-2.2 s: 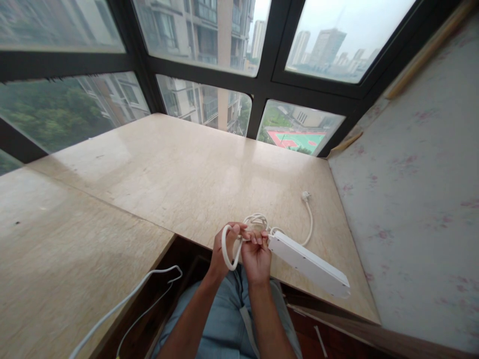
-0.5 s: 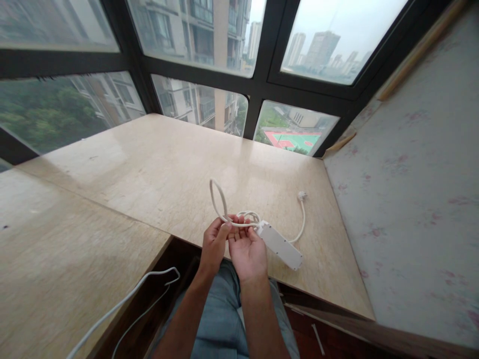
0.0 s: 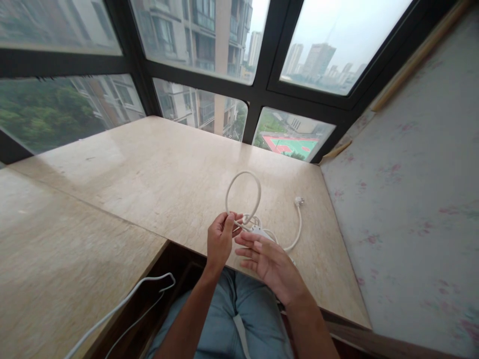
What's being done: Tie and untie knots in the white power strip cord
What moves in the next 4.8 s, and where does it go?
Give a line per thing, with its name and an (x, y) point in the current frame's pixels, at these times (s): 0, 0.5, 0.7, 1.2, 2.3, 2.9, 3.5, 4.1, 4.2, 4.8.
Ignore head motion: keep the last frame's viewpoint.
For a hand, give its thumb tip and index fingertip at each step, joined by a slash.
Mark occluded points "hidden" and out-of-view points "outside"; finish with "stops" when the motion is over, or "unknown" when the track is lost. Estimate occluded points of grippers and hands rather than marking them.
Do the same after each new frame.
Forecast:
white power strip with cord: (260, 234) (259, 245) (225, 231) (251, 163) (178, 186) (180, 184) (191, 182) (197, 179) (194, 179) (192, 179)
left hand: (234, 213)/(239, 217) (230, 192)/(233, 196) (214, 172)/(217, 179) (210, 163)/(215, 164) (206, 210)/(211, 210) (210, 214)/(214, 203) (285, 224)/(282, 215) (278, 218)/(276, 221) stops
right hand: (255, 242)/(245, 235) (268, 194)/(262, 200) (287, 187)/(282, 192) (294, 187)/(291, 194) unknown

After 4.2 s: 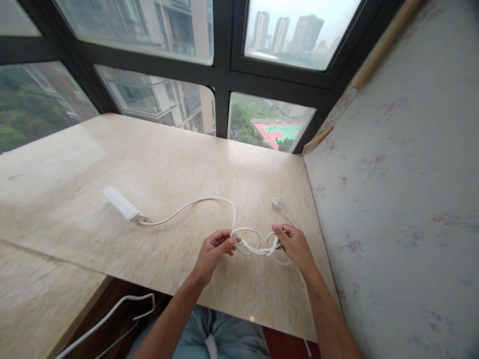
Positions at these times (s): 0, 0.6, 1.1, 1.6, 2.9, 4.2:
white power strip with cord: (121, 203) (112, 206) (111, 207) (116, 204) (154, 208) (191, 211)
left hand: (236, 239)/(238, 238) (237, 241)/(239, 240) (246, 246)/(245, 243) (236, 225)/(238, 231) (222, 218)/(223, 222) (221, 224)/(221, 225)
right hand: (273, 225)/(275, 238) (255, 245)/(252, 240) (244, 245)/(241, 245) (255, 260)/(251, 258) (282, 270)/(276, 267) (276, 226)/(277, 236)

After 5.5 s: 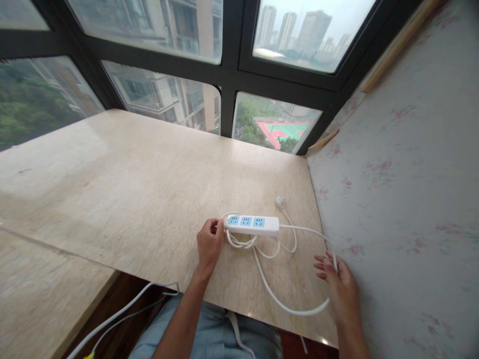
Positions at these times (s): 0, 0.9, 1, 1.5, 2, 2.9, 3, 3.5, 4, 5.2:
white power strip with cord: (252, 224) (248, 224) (248, 224) (298, 221) (290, 221) (283, 210) (286, 202) (263, 203) (264, 208) (273, 208)
left hand: (222, 221)/(222, 223) (222, 227)/(222, 228) (222, 227)/(221, 229) (214, 224)/(216, 225) (190, 222)/(189, 222) (202, 188)/(201, 194) (189, 188)/(186, 194) (176, 206)/(176, 214) (195, 231)/(201, 235) (213, 264)/(215, 262)
right hand: (323, 258)/(323, 254) (260, 235)/(262, 213) (256, 233)/(257, 211) (301, 242)/(316, 221) (292, 228)/(309, 217) unknown

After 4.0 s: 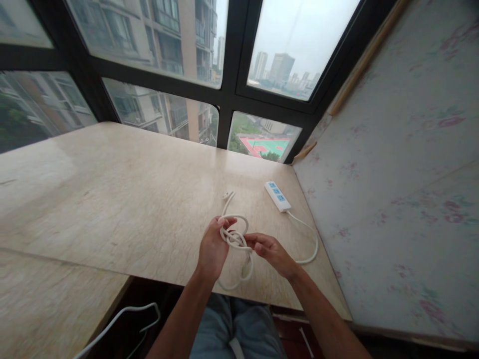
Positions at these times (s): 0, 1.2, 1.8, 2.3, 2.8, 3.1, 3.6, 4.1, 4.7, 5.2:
left hand: (222, 220)/(226, 224) (236, 250)/(237, 250) (249, 244)/(248, 238) (209, 277)/(215, 271) (245, 249)/(246, 257) (175, 235)/(178, 238) (170, 220)/(173, 220) (224, 200)/(228, 199) (252, 219)/(251, 229) (256, 268)/(246, 246)
right hand: (256, 244)/(240, 239) (273, 229)/(271, 230) (262, 235)/(261, 236) (262, 233)/(261, 235) (266, 236)/(265, 239) (270, 236)/(269, 239) (274, 239)/(274, 241) (272, 260)/(269, 251) (282, 249)/(270, 244) (291, 241)/(284, 235)

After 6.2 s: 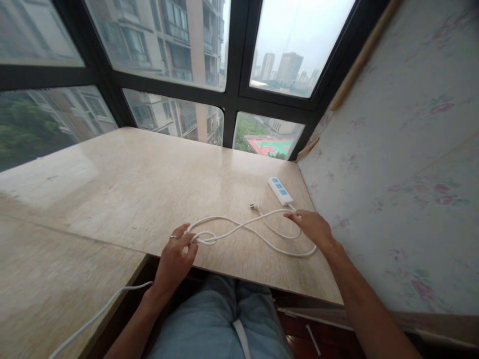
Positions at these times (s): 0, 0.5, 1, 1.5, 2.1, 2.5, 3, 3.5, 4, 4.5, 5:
white power strip with cord: (280, 190) (277, 190) (276, 191) (277, 190) (270, 187) (275, 195) (277, 194) (280, 193) stops
left hand: (191, 242)/(198, 239) (191, 254)/(199, 244) (197, 249)/(194, 255) (191, 252)/(178, 237) (203, 249)/(203, 239) (209, 255)/(205, 240) (226, 259)/(225, 252) (216, 257)/(217, 259) (223, 269)/(223, 267) (240, 285)/(236, 302) (254, 263)/(254, 258)
right hand: (287, 213)/(294, 221) (301, 250)/(304, 260) (274, 229)/(275, 223) (271, 203)/(270, 200) (251, 199)/(252, 200) (237, 267)/(229, 251) (253, 236)/(248, 227) (254, 245)/(254, 240) (245, 243)/(250, 236) (251, 254)/(255, 245) (255, 254)/(250, 250)

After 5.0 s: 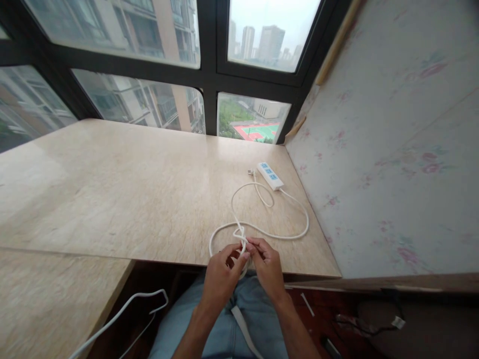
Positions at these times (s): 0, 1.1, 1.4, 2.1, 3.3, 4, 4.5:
white power strip with cord: (270, 177) (269, 175) (271, 175) (277, 175) (280, 175) (275, 176) (276, 175)
left hand: (248, 254)/(248, 248) (241, 239)/(239, 234) (249, 231)/(252, 230) (248, 233)/(251, 239) (248, 238)/(248, 247) (244, 231)/(244, 235) (248, 231)/(250, 229)
right hand: (248, 245)/(244, 240) (255, 233)/(249, 232) (258, 234)/(252, 232) (256, 239)/(252, 233) (263, 246)/(260, 237) (294, 238)/(295, 233) (251, 233)/(246, 226)

